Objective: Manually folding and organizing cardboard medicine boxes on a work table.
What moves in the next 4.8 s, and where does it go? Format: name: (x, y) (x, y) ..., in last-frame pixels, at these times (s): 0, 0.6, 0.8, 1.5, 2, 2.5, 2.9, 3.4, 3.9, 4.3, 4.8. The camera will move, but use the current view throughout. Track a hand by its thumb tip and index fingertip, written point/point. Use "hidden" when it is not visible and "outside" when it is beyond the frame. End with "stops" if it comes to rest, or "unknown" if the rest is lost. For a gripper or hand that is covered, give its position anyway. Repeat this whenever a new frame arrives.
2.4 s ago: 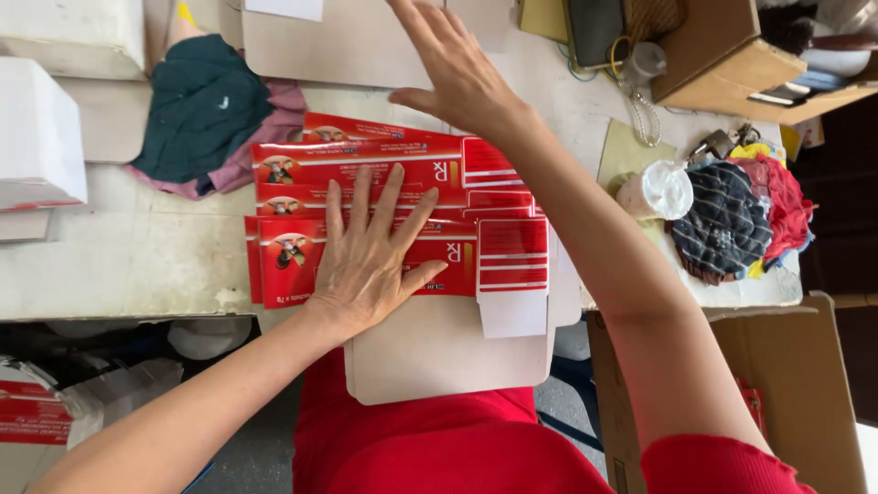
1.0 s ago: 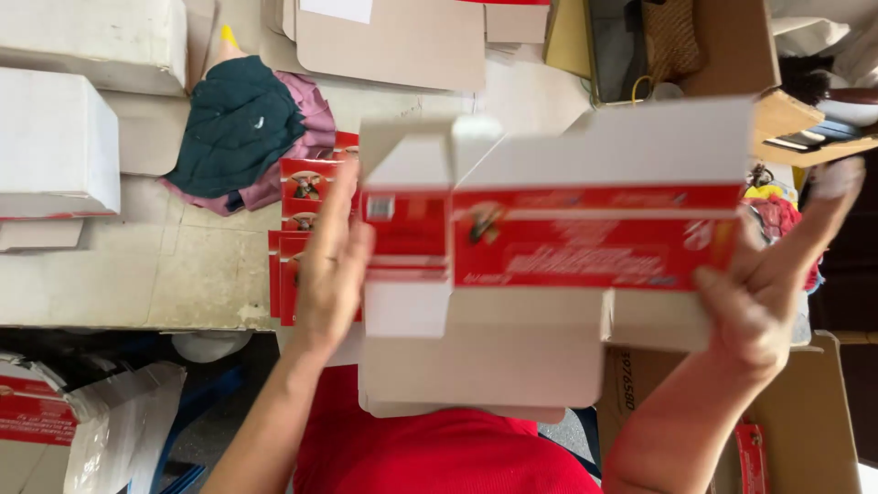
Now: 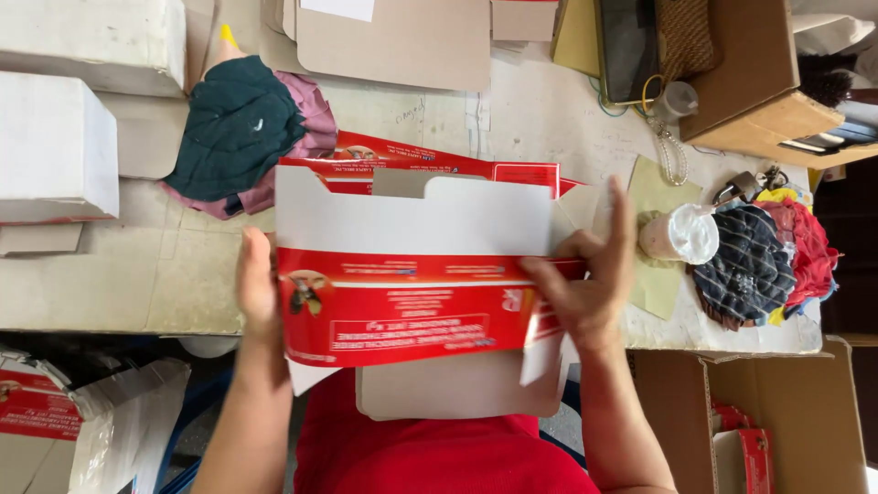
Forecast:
red and white cardboard medicine box: (425, 295) (434, 291) (441, 290) (449, 295) (440, 293) (445, 314) (446, 317) (469, 339) (518, 333) (515, 337) (445, 304)
left hand: (256, 246)/(321, 213) (378, 294)/(320, 232) (407, 296)/(333, 231) (410, 300)/(340, 232) (409, 302)/(341, 234) (406, 299)/(335, 265) (425, 307)/(404, 257) (458, 280)/(459, 248) (529, 334)/(497, 339) (497, 316)/(473, 314) (468, 275)/(459, 202)
right hand: (527, 260)/(609, 186) (520, 242)/(570, 186) (548, 232)/(611, 169) (644, 240)/(648, 204) (604, 235)/(594, 226) (384, 247)/(327, 221) (538, 270)/(587, 225) (531, 317)/(583, 227) (461, 262)/(429, 169) (559, 262)/(528, 170) (505, 205)/(491, 138)

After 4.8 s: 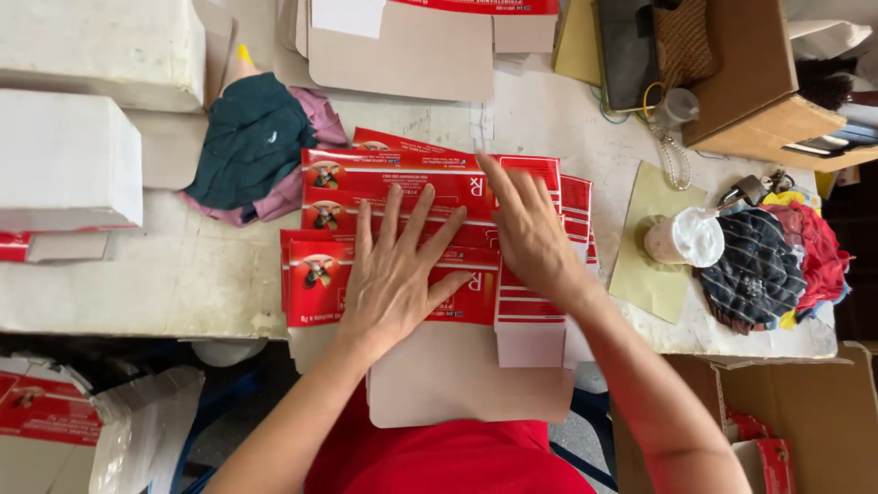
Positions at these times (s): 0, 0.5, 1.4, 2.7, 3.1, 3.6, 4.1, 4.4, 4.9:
red and white cardboard medicine box: (446, 313) (344, 320) stops
red and white cardboard medicine box: (412, 38) (408, 16) (604, 253) (430, 313) (435, 302) (448, 300) stops
left hand: (469, 285)/(458, 214) (464, 285)/(446, 217) (378, 236)/(354, 177) (264, 266)/(290, 187) (337, 257)/(276, 181) (429, 314)/(358, 242) (429, 313)/(361, 243) (429, 310)/(363, 241) (430, 309)/(357, 248)
right hand: (504, 216)/(488, 151) (424, 74)/(397, 21) (731, 286)/(824, 183) (530, 283)/(633, 221) (521, 273)/(587, 225) (545, 265)/(614, 204) (708, 298)/(703, 249) (637, 249)/(632, 220) (623, 254)/(608, 245)

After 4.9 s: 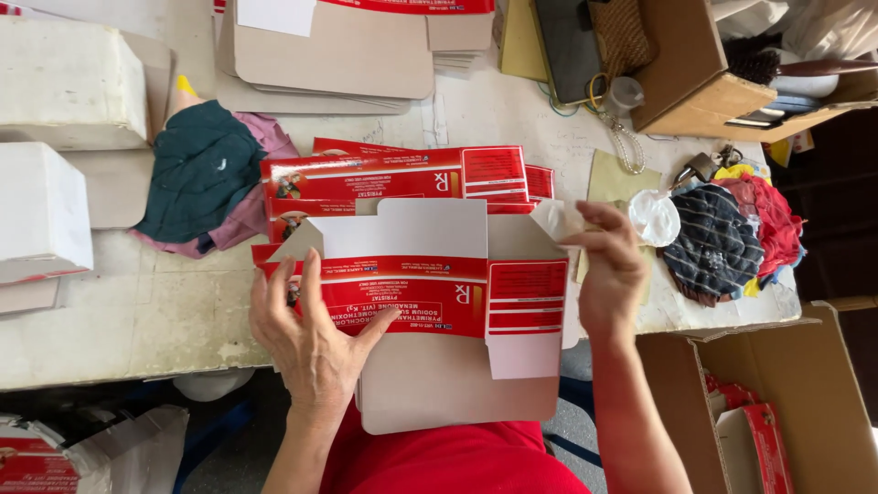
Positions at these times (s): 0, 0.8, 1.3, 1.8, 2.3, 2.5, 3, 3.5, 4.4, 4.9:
red and white cardboard medicine box: (418, 302) (386, 329) (422, 344) (472, 348) (436, 337) (410, 313) (298, 372) stops
red and white cardboard medicine box: (343, 38) (343, 38) (343, 38) (343, 38) (343, 38) (343, 38) (343, 38) (381, 254) (499, 301) (502, 297)
left hand: (400, 314)/(316, 263) (401, 320)/(351, 288) (424, 260)/(423, 227) (495, 344)/(465, 347) (410, 294)/(395, 295) (390, 261)/(371, 210) (429, 284)/(412, 226) (422, 277)/(403, 219) (334, 242)/(331, 207) (346, 222)/(354, 211)
right hand: (580, 238)/(563, 231) (495, 272)/(510, 231) (507, 307)/(533, 215) (435, 268)/(379, 184) (520, 255)/(514, 182) (496, 225)/(503, 173) (368, 129)/(353, 20) (468, 338)/(421, 277) (654, 274)/(740, 123) (640, 249)/(696, 108)

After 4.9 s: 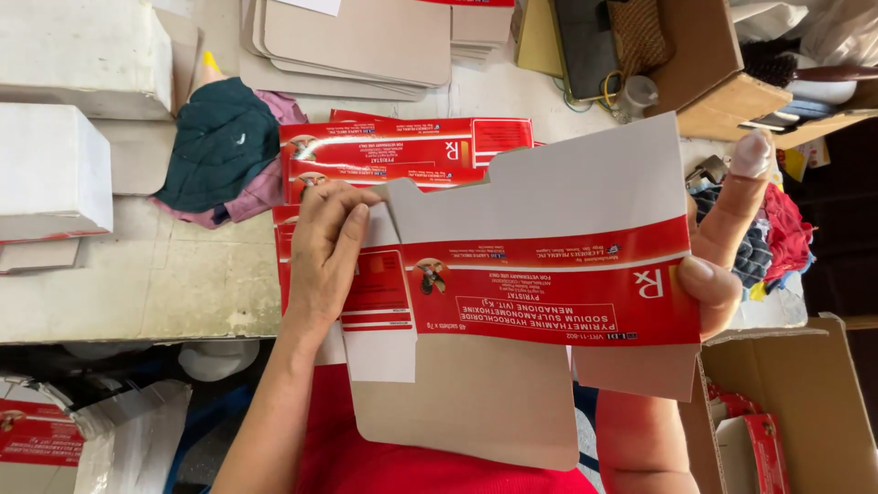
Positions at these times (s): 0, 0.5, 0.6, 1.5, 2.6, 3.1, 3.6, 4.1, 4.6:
red and white cardboard medicine box: (514, 295) (484, 297) (475, 295) (404, 286) (432, 291) (430, 289) (426, 306) (438, 325) (449, 333)
left hand: (364, 211)/(372, 202) (316, 199)/(329, 207) (303, 194)/(323, 195) (310, 246)/(270, 171) (385, 314)/(332, 237) (383, 314)/(326, 240) (382, 307)/(327, 272) (421, 285)/(464, 221) (465, 315)/(434, 291)
right hand: (664, 251)/(727, 114) (619, 237)/(715, 112) (592, 236)/(711, 111) (473, 250)/(548, 177) (641, 239)/(651, 199) (584, 228)/(570, 211) (372, 247)/(311, 214) (535, 291)/(617, 240) (506, 324)/(514, 212)

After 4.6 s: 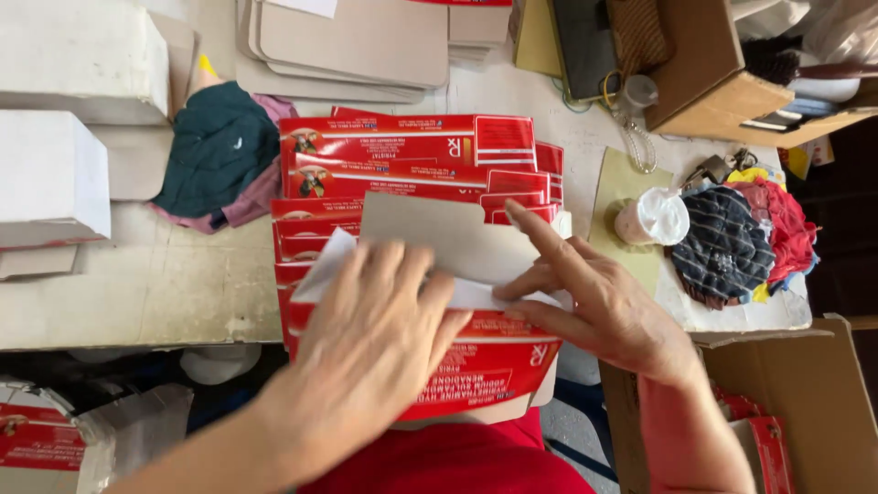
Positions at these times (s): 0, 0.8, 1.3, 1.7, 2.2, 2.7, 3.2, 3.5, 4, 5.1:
red and white cardboard medicine box: (453, 322) (491, 331) (418, 296) (423, 303) stops
red and white cardboard medicine box: (359, 36) (359, 36) (359, 36) (359, 36) (359, 36) outside (400, 262) (432, 265) (569, 299) (472, 330)
left hand: (468, 305)/(437, 280) (484, 314)/(463, 312) (462, 278)/(455, 211) (471, 288)/(461, 219) (467, 278)/(458, 210) (469, 280)/(459, 212) (401, 280)/(417, 257) (397, 273)/(410, 263) (365, 235)/(358, 184) (387, 263)/(391, 236)
right hand: (510, 315)/(518, 202) (530, 280)/(501, 163) (465, 201)/(468, 127) (390, 105)/outside (392, 75)/outside (345, 17)/outside (478, 236)/(482, 157) (581, 177)/(656, 93) (766, 265)/outside (614, 274)/(608, 197)

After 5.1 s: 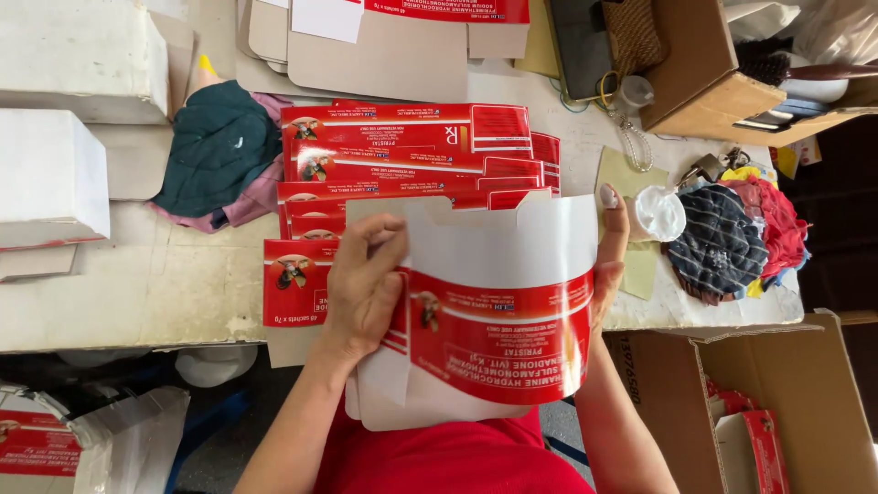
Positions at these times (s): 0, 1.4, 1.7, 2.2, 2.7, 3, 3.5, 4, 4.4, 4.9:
red and white cardboard medicine box: (480, 316) (463, 280) (462, 275) (461, 282) (408, 298) (407, 292) (448, 307) (484, 311) (495, 324) (432, 285)
left hand: (392, 255)/(396, 230) (397, 298)/(347, 233) (395, 297)/(345, 231) (397, 297)/(347, 232) (390, 296)/(337, 261) (392, 297)/(354, 264) (430, 246)/(446, 181) (507, 347)/(480, 351) (486, 307)/(464, 305) (446, 280)/(428, 205)
right hand: (617, 262)/(609, 191) (653, 241)/(663, 199) (672, 241)/(685, 196) (618, 235)/(594, 208) (392, 245)/(330, 210) (482, 266)/(467, 240) (539, 281)/(611, 199) (464, 256)/(430, 162) (562, 266)/(524, 158) (502, 190)/(488, 127)

